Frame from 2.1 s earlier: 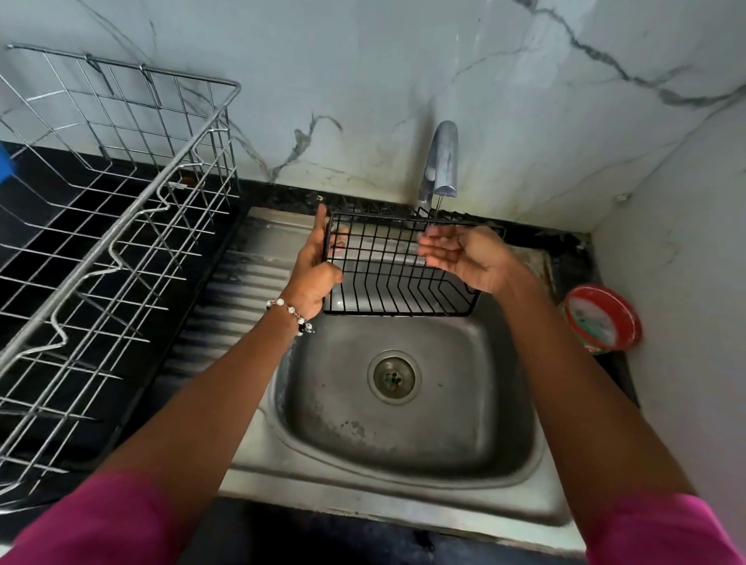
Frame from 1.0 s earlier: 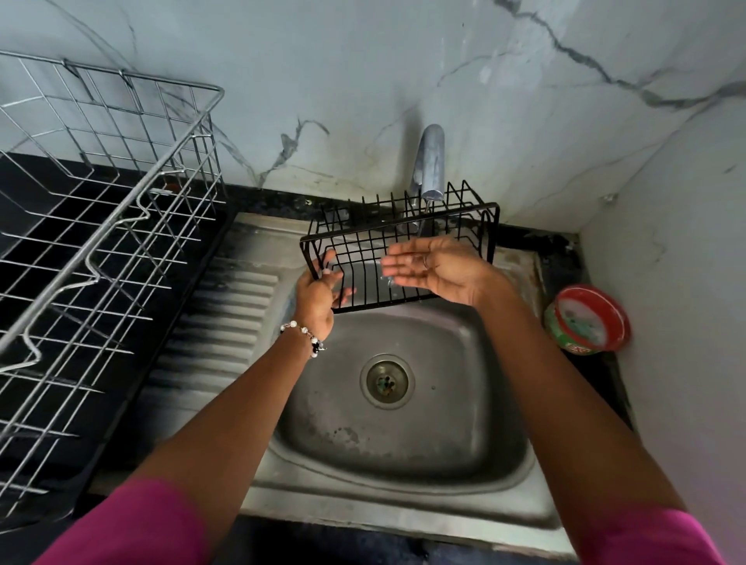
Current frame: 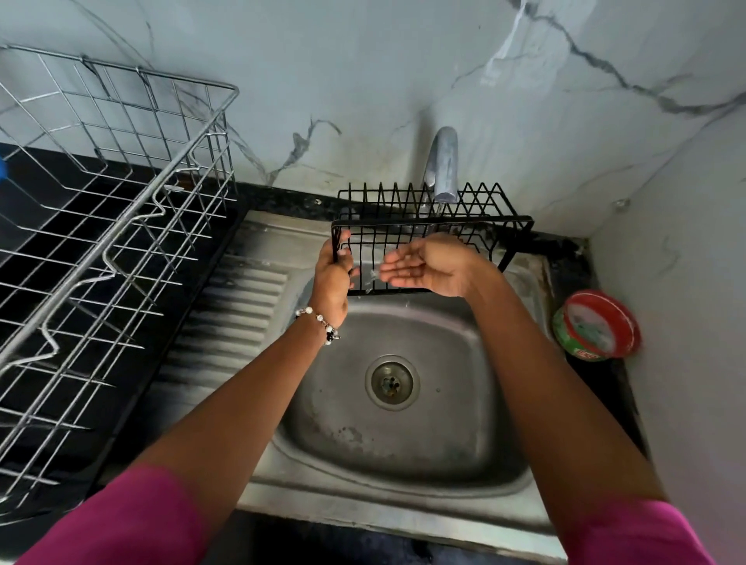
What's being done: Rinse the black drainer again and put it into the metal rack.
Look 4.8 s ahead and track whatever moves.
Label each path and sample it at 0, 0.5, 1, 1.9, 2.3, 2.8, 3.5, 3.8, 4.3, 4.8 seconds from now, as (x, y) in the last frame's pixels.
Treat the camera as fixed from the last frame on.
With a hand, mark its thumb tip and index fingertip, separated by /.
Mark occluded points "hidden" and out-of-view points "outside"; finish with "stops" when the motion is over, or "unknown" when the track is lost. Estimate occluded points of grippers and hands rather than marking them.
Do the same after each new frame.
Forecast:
black wire drainer basket: (427, 237) (402, 237) (403, 243) (443, 260) (468, 272) (500, 277) (459, 298) (436, 299) (387, 292) (348, 287)
left hand: (348, 258)/(352, 235) (321, 237)/(328, 228) (324, 236)/(327, 231) (362, 279)/(383, 283) (378, 274)/(408, 301) (409, 268)/(434, 299) (392, 268)/(396, 278) (367, 258)/(366, 260) (330, 238)/(321, 237) (306, 216)/(293, 213)
right hand: (406, 261)/(389, 265) (418, 263)/(406, 268) (426, 267)/(410, 272) (409, 247)/(390, 250) (441, 252)/(420, 249) (444, 233)/(423, 231) (432, 255)/(409, 246) (438, 264)/(417, 254) (424, 249)/(406, 251) (430, 241)/(422, 248)

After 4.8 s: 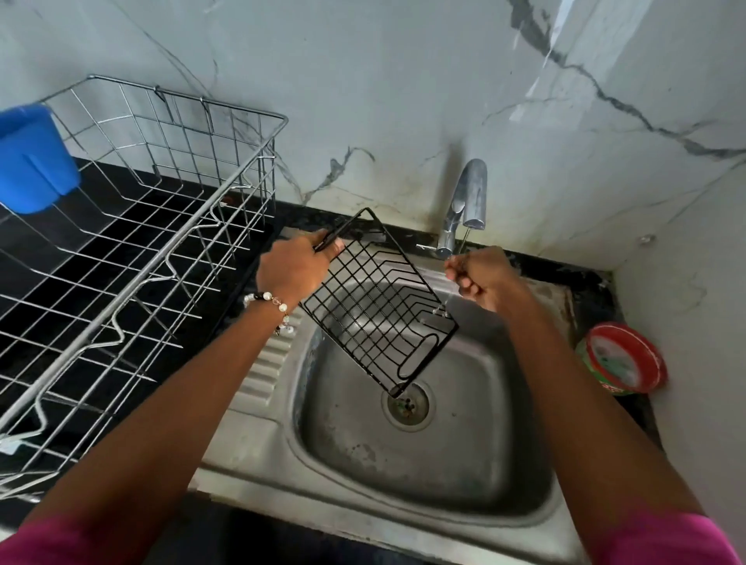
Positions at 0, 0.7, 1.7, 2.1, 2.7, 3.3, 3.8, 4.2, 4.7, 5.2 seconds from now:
black wire drainer basket: (375, 303) (335, 285) (370, 297) (396, 312) (458, 352) (469, 321) (430, 355) (420, 361) (235, 247) outside
chrome tap handle: (430, 248) (436, 239) (448, 253) (445, 248) stops
left hand: (341, 234)/(328, 231) (299, 218)/(283, 210) (326, 233)/(314, 231) (334, 253)/(333, 221) (374, 264)/(405, 296) (404, 287)/(380, 250) (373, 322)/(357, 294) (365, 319)/(355, 320) (116, 131)/(138, 153) outside
right hand: (456, 264)/(447, 271) (419, 247)/(414, 240) (450, 265)/(453, 261) (476, 310)/(451, 355) (565, 328)/(541, 315) (552, 311)/(576, 296) (506, 355)/(523, 337) (511, 338)/(525, 309) (437, 157)/(438, 106) (33, 88)/(79, 86)

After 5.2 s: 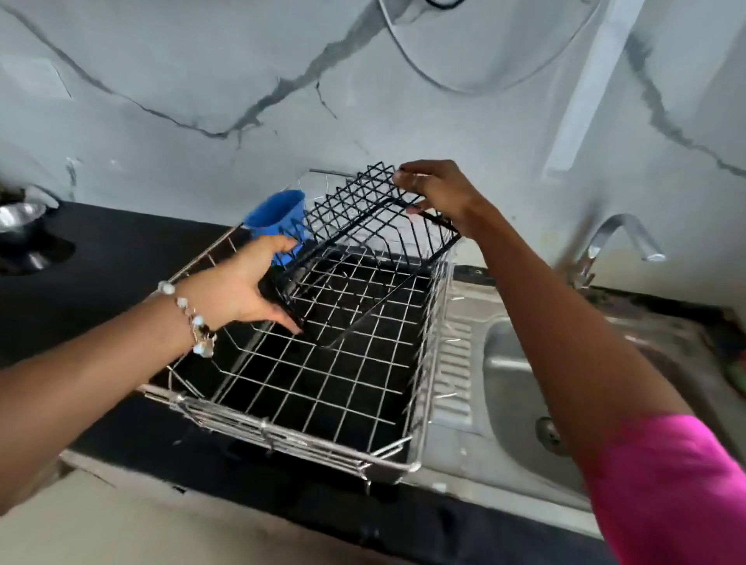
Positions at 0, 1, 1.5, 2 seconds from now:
black wire drainer basket: (361, 250) (330, 314) (330, 320) (330, 322)
left hand: (305, 254)/(293, 261) (314, 328)/(296, 335) (311, 336)/(292, 342) (344, 287)/(325, 273)
right hand: (392, 176)/(397, 174) (342, 257)/(348, 248) (342, 262)/(355, 245) (346, 239)/(351, 228)

